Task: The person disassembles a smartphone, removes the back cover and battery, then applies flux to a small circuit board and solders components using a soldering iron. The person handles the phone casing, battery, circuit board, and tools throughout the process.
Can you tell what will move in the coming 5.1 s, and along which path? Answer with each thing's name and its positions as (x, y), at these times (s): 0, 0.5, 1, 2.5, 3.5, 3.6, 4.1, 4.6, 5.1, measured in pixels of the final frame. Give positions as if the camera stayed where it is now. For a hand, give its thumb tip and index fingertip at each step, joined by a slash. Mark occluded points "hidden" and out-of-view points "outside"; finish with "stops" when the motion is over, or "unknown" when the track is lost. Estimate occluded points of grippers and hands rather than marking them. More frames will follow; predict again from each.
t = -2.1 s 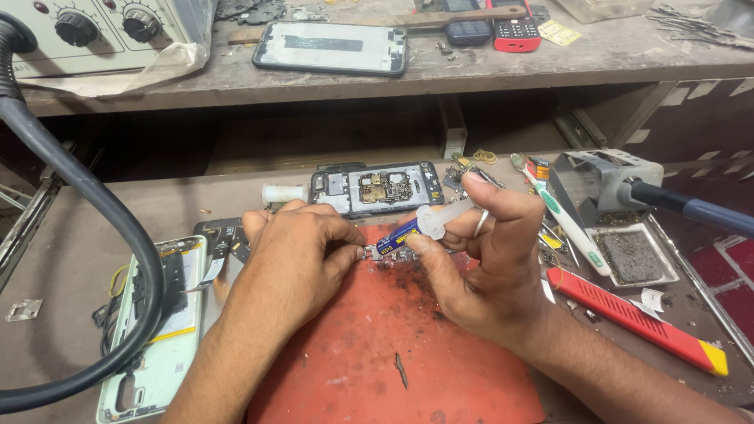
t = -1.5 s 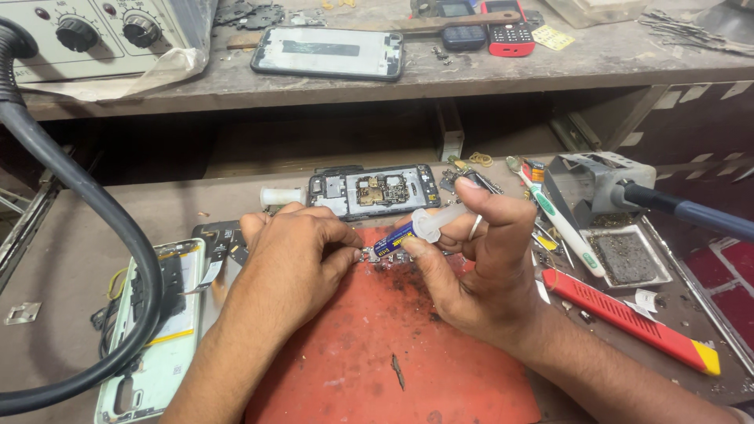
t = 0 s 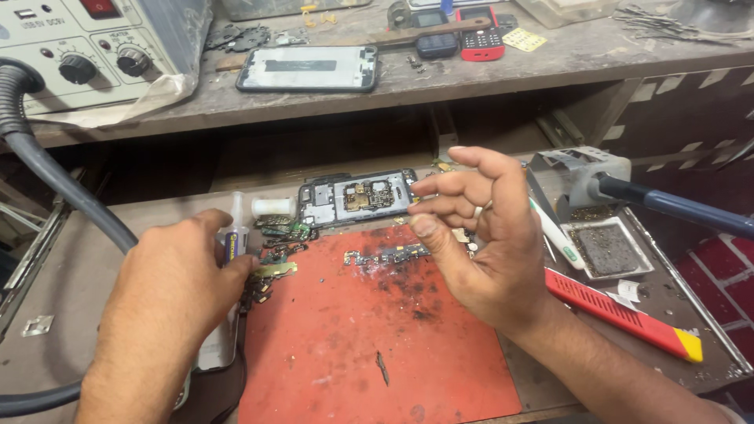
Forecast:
flux syringe with blue label: (234, 245) (236, 239) (237, 230) stops
blue-grey soldering iron: (660, 200) (660, 200) (660, 200) (664, 256) (663, 252) (652, 256) (665, 247) (652, 257) (673, 251)
left hand: (248, 263)/(226, 230) (269, 235)/(250, 224) (486, 220)/(481, 208) (541, 189)/(546, 169) stops
right hand: (423, 216)/(455, 156) (428, 205)/(450, 160) (563, 229)/(580, 254) (591, 233)/(603, 223) (589, 232)/(596, 221) (583, 238)/(587, 226) (595, 229)/(596, 218) (583, 236)/(584, 227) (595, 229)/(597, 217)

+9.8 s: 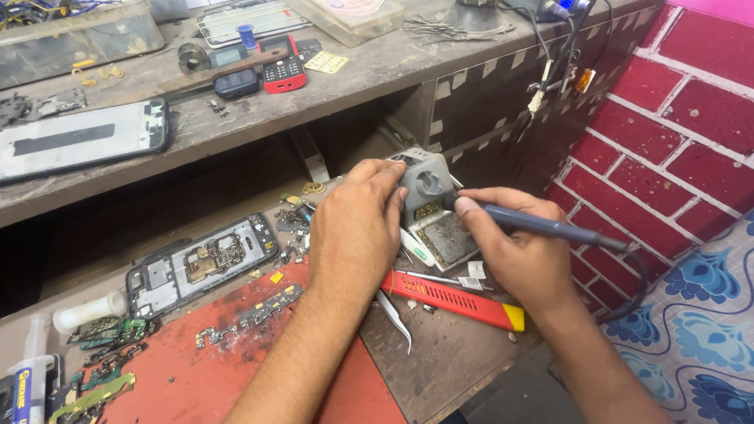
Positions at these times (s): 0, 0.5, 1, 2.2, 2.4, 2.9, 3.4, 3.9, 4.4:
blue-grey soldering iron: (504, 217) (496, 223) (509, 217) (585, 209) (577, 211) (554, 213) (560, 210) (543, 210) (426, 257)
curved silver tweezers: (394, 314) (394, 314) (394, 314) (394, 314) (394, 314) (394, 314) (405, 320) (276, 234) (226, 300)
left hand: (404, 189)/(404, 168) (401, 191)/(402, 170) (402, 190)/(402, 170) (373, 192)/(391, 145) (340, 201)/(367, 170) (351, 293)/(381, 267) (386, 310)/(412, 305) (287, 231)/(293, 222) (227, 317)/(238, 291)
right hand: (462, 207)/(461, 197) (455, 211)/(452, 206) (464, 205)/(459, 196) (564, 182)/(542, 191) (557, 185)/(532, 195) (523, 205)/(503, 187) (537, 187)/(511, 178) (525, 183)/(485, 176) (374, 264)/(362, 250)

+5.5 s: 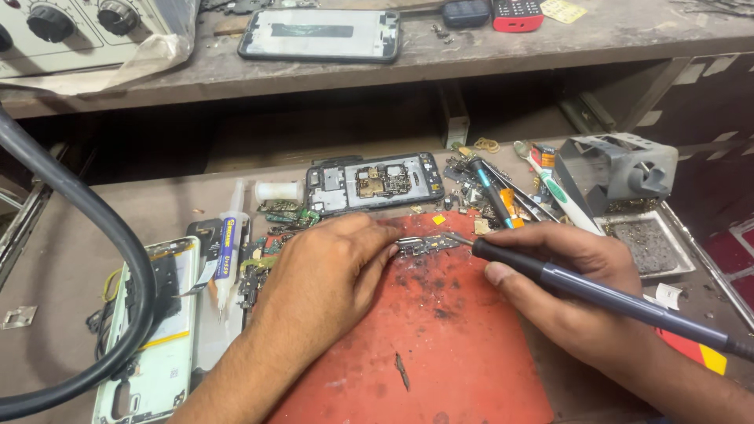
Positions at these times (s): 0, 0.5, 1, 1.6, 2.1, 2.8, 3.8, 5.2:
blue-grey soldering iron: (560, 278) (558, 268) (551, 266) stops

